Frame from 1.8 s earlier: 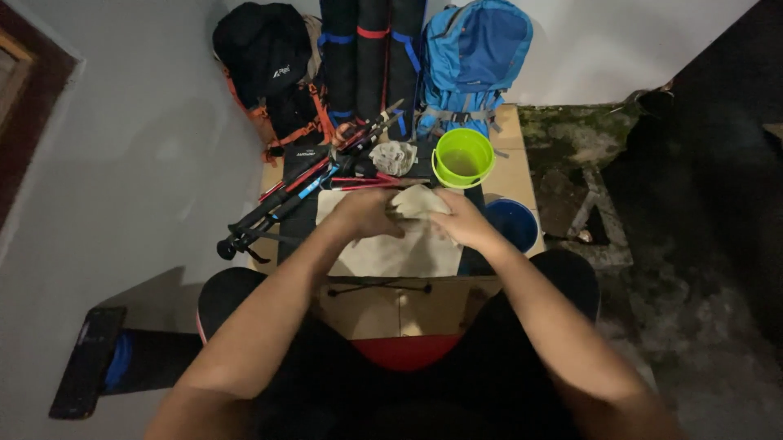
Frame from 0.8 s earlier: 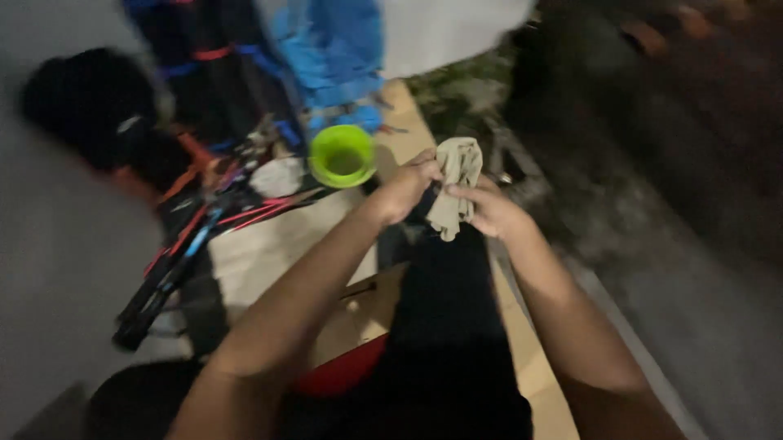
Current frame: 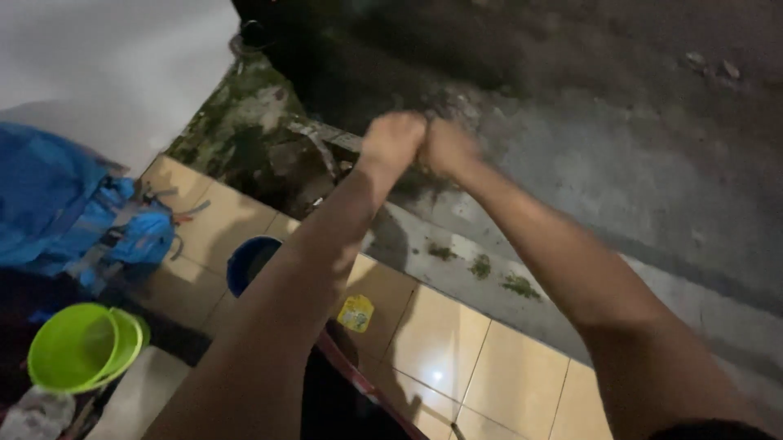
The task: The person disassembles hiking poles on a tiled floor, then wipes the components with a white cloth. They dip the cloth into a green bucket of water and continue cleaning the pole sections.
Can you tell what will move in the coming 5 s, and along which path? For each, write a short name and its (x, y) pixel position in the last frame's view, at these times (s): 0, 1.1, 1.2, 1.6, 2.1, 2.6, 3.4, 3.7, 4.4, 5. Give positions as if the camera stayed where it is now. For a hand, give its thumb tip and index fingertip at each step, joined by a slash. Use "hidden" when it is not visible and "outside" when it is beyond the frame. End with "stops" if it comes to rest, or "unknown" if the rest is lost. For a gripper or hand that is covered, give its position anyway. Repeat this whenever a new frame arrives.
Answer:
small beige wiping cloth: hidden hidden (425, 111) (422, 125) (436, 106) (251, 233) outside outside outside outside
large rectangular beige cloth: (137, 397) (137, 397) (137, 397) (137, 397) (137, 397) (137, 397) (137, 397) (137, 397) (203, 402) (109, 433)
left hand: (415, 128)/(412, 138) (421, 119)/(419, 130) (409, 120)/(416, 131) (409, 130)/(406, 140) (391, 160)/(388, 113) (207, 301)/(179, 237) outside outside outside outside
right hand: (421, 153)/(427, 149) (449, 119)/(447, 118) (434, 113)/(431, 109) (431, 130)/(435, 137) (444, 125)/(451, 109) (239, 268)/(249, 238) outside outside (188, 429)/(196, 414) outside

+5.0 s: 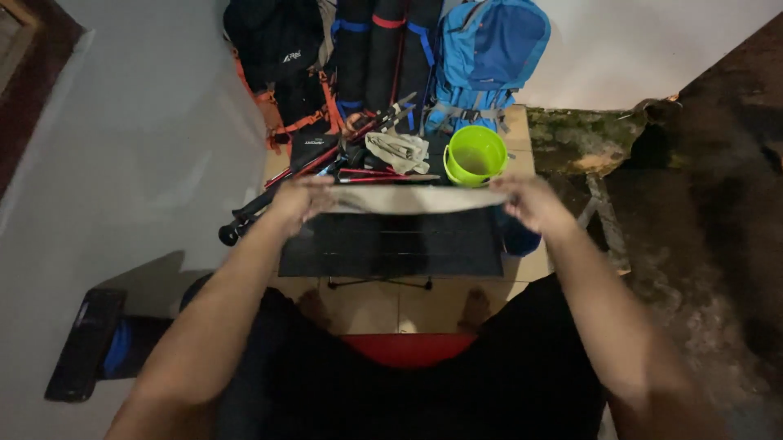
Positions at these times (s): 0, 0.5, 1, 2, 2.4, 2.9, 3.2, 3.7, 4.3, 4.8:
small beige wiping cloth: (398, 152) (398, 152) (398, 152) (398, 152) (398, 152) (398, 152) (398, 152) (398, 152) (398, 152) (382, 155)
large rectangular beige cloth: (410, 198) (404, 238) (399, 249) (398, 234) (400, 235) (399, 232) stops
red pole section with pointed tip: (389, 178) (389, 178) (389, 178) (389, 178) (389, 178) (389, 178) (385, 179) (386, 182) (380, 188) (330, 170)
red pole middle section: (365, 171) (365, 171) (365, 171) (365, 171) (365, 171) (365, 171) (380, 174) (384, 179) (383, 186) (329, 167)
left hand: (316, 199)/(329, 181) (340, 277)/(345, 262) (332, 240)/(329, 226) (350, 200)/(350, 195) (334, 198)/(330, 187) (333, 189)/(337, 179) (359, 185)/(364, 173) (362, 181)/(362, 175) (360, 202)/(359, 178) (310, 188)/(301, 174)
right hand: (496, 185)/(493, 180) (474, 261)/(475, 257) (472, 240)/(474, 221) (436, 218)/(447, 224) (459, 204)/(467, 201) (458, 198)/(461, 201) (409, 188)/(410, 174) (408, 188)/(407, 172) (403, 183)/(404, 178) (373, 169)/(385, 132)

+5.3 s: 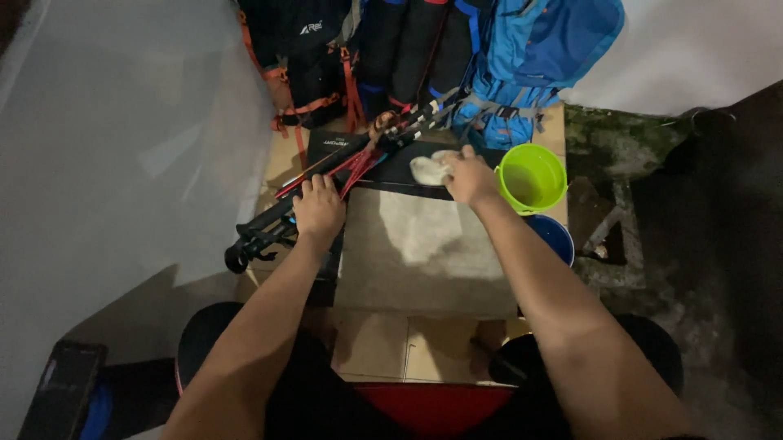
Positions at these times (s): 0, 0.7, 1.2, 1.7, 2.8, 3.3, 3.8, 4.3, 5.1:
small beige wiping cloth: (431, 170) (446, 184) (446, 184) (446, 184) (446, 184) (446, 184) (446, 184) (446, 184) (453, 181)
large rectangular beige cloth: (423, 253) (423, 253) (433, 255) (437, 256) stops
red pole section with pointed tip: (358, 172) (367, 186) stops
red pole middle section: (355, 167) (366, 194) stops
left hand: (340, 202)/(325, 184) (352, 220)/(344, 177) (382, 210)/(389, 199) (377, 189)/(380, 185) (331, 303)/(326, 301) (335, 282)/(334, 288) (389, 204)/(393, 196) (390, 193)/(392, 189) (431, 174)/(431, 169)
right hand: (445, 179)/(444, 162) (472, 243)/(473, 240) (508, 226)/(516, 216) (515, 211)/(522, 208) (516, 300)/(519, 290) (511, 306)/(522, 313) (490, 222)/(484, 204) (488, 208)/(486, 197) (463, 204)/(486, 176)

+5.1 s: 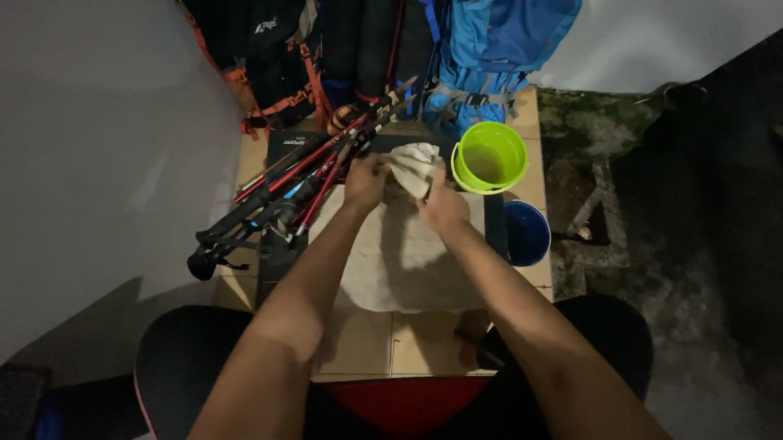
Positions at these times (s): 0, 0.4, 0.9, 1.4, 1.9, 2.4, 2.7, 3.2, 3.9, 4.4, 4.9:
small beige wiping cloth: (411, 172) (412, 169) (453, 294) (437, 289) (480, 253) (498, 252) (488, 249) (489, 251) (485, 258) stops
left hand: (387, 167)/(388, 162) (386, 151)/(391, 144) (401, 268)/(401, 270) (418, 261)/(413, 275) (430, 272)/(441, 260) (403, 274)/(408, 264) (393, 281)/(390, 271) (390, 285)/(390, 275) (347, 201)/(350, 193) (345, 187)/(348, 180) (345, 187)/(348, 180)
right hand: (421, 195)/(443, 165) (426, 187)/(438, 187) (463, 265)/(456, 255) (436, 250)/(445, 245) (502, 250)/(497, 221) (510, 227)/(530, 225) (485, 256)/(520, 236) (486, 289)/(493, 252) (539, 161)/(538, 175) (519, 150)/(517, 148) (478, 209)/(480, 194)

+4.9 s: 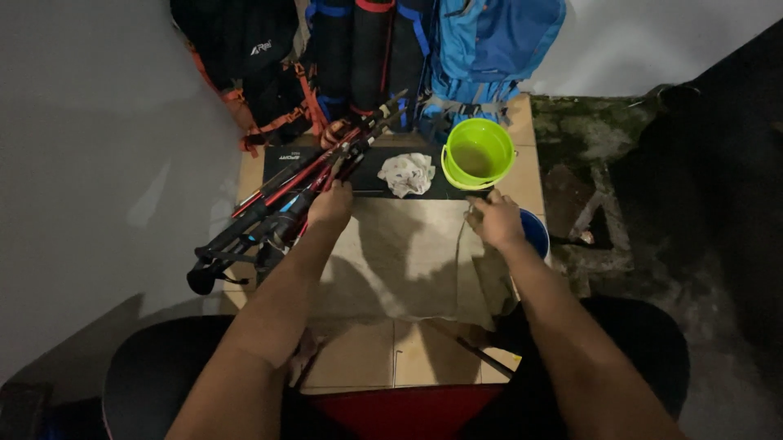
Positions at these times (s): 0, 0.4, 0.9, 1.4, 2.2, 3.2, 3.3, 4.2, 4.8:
lime green bucket: (477, 154) (477, 154) (477, 154) (477, 154) (477, 154) (477, 154) (477, 154) (484, 173) (430, 228)
red pole section with pointed tip: (334, 172) (334, 172) (329, 179) (325, 187) (382, 225) (404, 230) (391, 222) (374, 228) (328, 193)
red pole middle section: hidden hidden hidden (330, 193) (379, 276) (395, 259) (393, 257) (391, 256) (355, 219)
red pole section with black handle: hidden hidden hidden (294, 207) (359, 253) (353, 253) (352, 251) (357, 244) (321, 222)
left hand: (340, 200)/(342, 192) (340, 195)/(344, 189) (322, 188)/(319, 183) (295, 211)/(292, 202) (357, 272)/(359, 256) (378, 248)/(377, 240) (366, 243)/(362, 237) (353, 259)/(348, 238) (328, 221)/(315, 216)
right hand: (470, 217)/(472, 203) (476, 203)/(478, 201) (480, 202)/(488, 192) (490, 217)/(504, 210) (460, 256)/(463, 239) (477, 236)/(474, 230) (493, 208)/(488, 210) (505, 191)/(511, 190) (458, 244)/(457, 232)

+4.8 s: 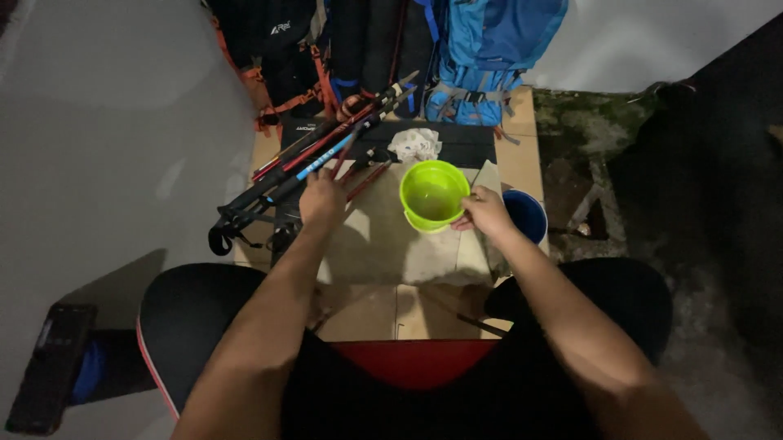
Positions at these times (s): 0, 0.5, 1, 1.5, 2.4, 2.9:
lime green bucket: (434, 194) (421, 203) (419, 195) stops
red pole section with pointed tip: (341, 159) (402, 173) (396, 191) (404, 190) (404, 202) (386, 203)
left hand: (341, 183)/(328, 180) (380, 186)/(386, 174) (369, 201)/(374, 177) (389, 183)/(387, 184) (395, 215)/(402, 205) (441, 250)/(428, 249)
right hand: (460, 207)/(459, 198) (449, 206)/(444, 198) (456, 188)/(454, 179) (440, 194)/(433, 184) (472, 180)/(467, 163) (579, 178)/(579, 179)

